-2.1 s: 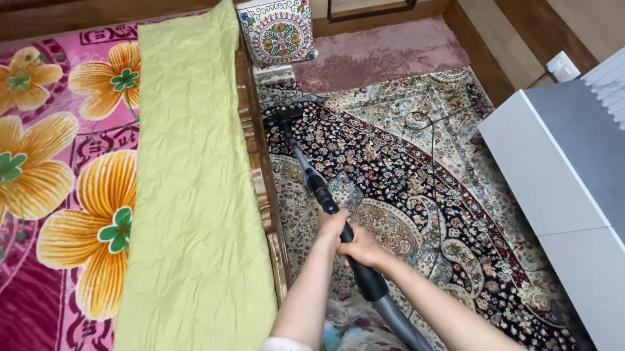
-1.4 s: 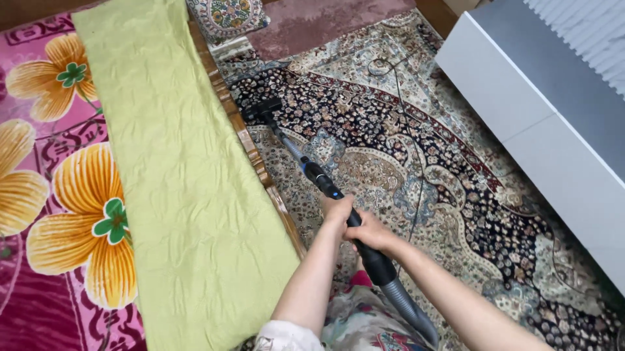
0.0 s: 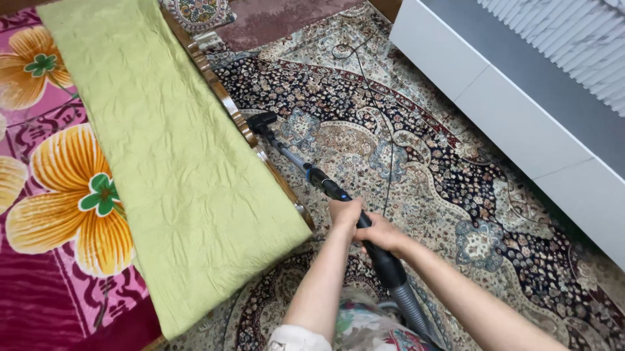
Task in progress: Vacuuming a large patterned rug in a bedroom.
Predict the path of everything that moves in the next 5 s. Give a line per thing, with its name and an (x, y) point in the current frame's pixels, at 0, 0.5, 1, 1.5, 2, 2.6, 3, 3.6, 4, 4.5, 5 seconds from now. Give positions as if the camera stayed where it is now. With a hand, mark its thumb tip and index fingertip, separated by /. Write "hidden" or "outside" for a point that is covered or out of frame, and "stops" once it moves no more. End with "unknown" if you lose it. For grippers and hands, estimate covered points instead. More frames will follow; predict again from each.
vacuum wand with floor head and hose: (320, 179) (348, 247) (374, 290) (403, 318) (400, 326) (406, 309) (430, 332) outside outside outside (432, 298)
left hand: (361, 198)/(354, 205) (392, 271)/(382, 272) (427, 321)/(411, 315) (460, 347)/(445, 340) outside (459, 335)/(444, 331) (459, 349)/(452, 350) outside outside outside (448, 306)/(445, 312)
right hand: (353, 237)/(355, 230) (383, 326)/(384, 315) outside outside outside outside outside outside outside outside outside/(487, 338)

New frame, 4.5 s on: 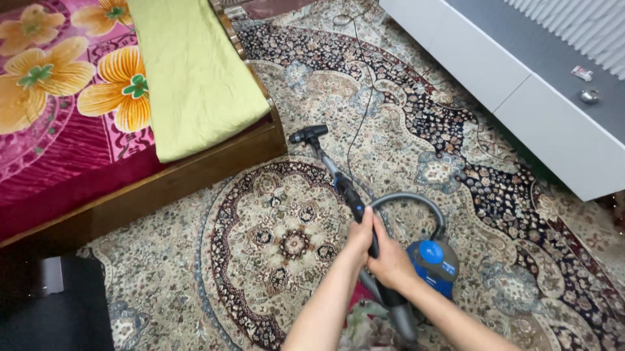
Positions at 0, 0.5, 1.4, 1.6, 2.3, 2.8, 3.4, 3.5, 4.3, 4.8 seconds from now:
vacuum wand with floor head and hose: (345, 187) (324, 117) (280, 34) (276, 23) outside outside outside outside outside outside
left hand: (368, 209)/(373, 221) (344, 137)/(348, 152) (297, 52)/(304, 68) (292, 40)/(299, 55) (291, 10)/(296, 25) outside/(342, 3) outside/(352, 17) (342, 3)/(349, 18) outside/(340, 15) outside
right hand: (361, 253)/(376, 211) (336, 157)/(347, 125) (286, 53)/(292, 30) (281, 41)/(288, 19) (286, 13)/outside outside (340, 9)/outside (336, 6)/outside outside outside

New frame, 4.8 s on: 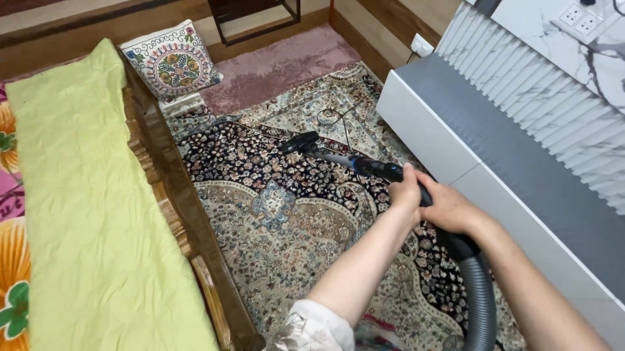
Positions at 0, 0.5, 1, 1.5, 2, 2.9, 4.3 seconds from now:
vacuum wand with floor head and hose: (365, 167) (355, 183) (339, 141) (344, 154) (383, 225) (399, 331) (424, 322)
left hand: (407, 163)/(414, 181) (385, 195)/(390, 210) (360, 156)/(365, 169) (368, 168)/(368, 184) (420, 236)/(419, 253) outside outside
right hand: (413, 213)/(412, 171) (385, 240)/(391, 200) (360, 187)/(364, 154) (367, 200)/(372, 166) (414, 299)/(423, 250) outside outside

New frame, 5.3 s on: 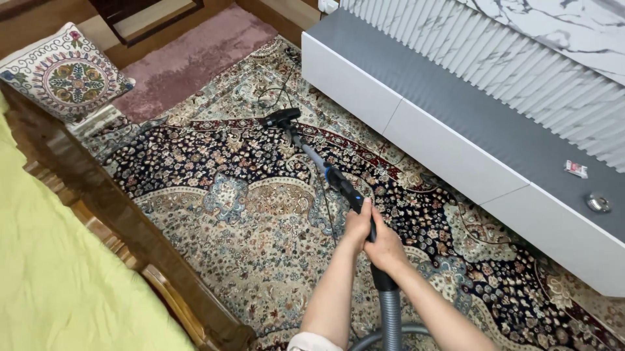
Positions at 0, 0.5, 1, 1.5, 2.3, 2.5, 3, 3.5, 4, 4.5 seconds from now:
vacuum wand with floor head and hose: (338, 180) (327, 182) (356, 280) outside outside outside outside outside outside outside
left hand: (367, 199)/(370, 215) (352, 197)/(354, 210) (383, 286)/(385, 295) outside outside outside outside outside outside outside
right hand: (362, 238)/(375, 205) (347, 239)/(360, 202) outside/(396, 311) outside outside outside outside outside outside outside

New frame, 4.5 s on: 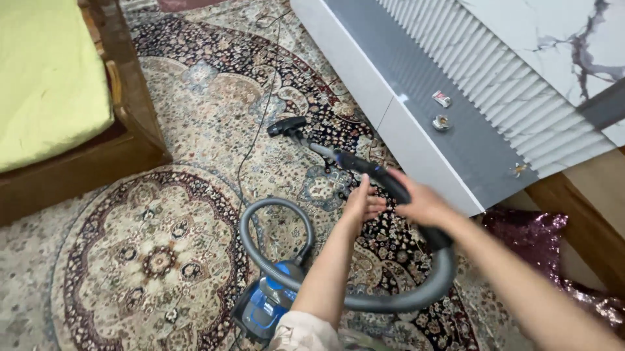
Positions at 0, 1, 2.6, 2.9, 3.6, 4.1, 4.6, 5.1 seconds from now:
vacuum wand with floor head and hose: (352, 162) (452, 166) (557, 273) (552, 270) (406, 143) (308, 206) (220, 259) (160, 242)
left hand: (365, 180)/(373, 195) (403, 284)/(375, 271) unknown
right hand: (398, 210)/(391, 167) (529, 187)/(501, 145) outside/(582, 245) (624, 289)/(573, 239) (525, 111)/(488, 77) (439, 249)/(389, 198) (276, 299)/(249, 258) (222, 267)/(220, 241)

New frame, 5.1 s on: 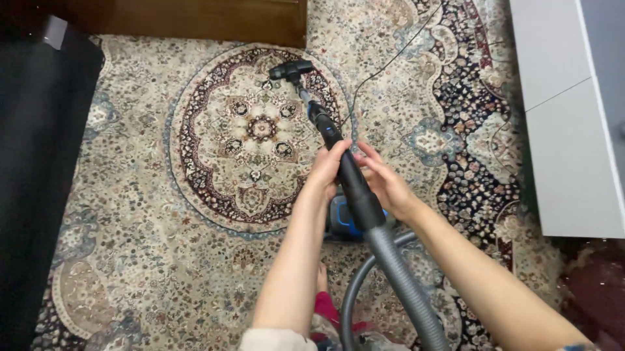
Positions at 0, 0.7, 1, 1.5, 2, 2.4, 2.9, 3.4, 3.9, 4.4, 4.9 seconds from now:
vacuum wand with floor head and hose: (323, 121) (226, 155) (236, 148) (280, 150) (296, 98) (330, 109) (328, 80) outside outside outside outside
left hand: (346, 142)/(345, 151) (185, 250)/(212, 236) (197, 240)/(220, 227) (296, 204)/(299, 208) (344, 139)/(342, 143) (352, 147)/(349, 151) (343, 126)/(341, 129) (365, 28)/(361, 33) outside outside outside
right hand: (364, 171)/(363, 149) (337, 266)/(332, 248) (337, 269)/(333, 252) (330, 268)/(326, 259) (299, 188)/(310, 172) (299, 183)/(316, 167) (293, 139)/(310, 130) (319, 24)/(338, 22) outside outside outside

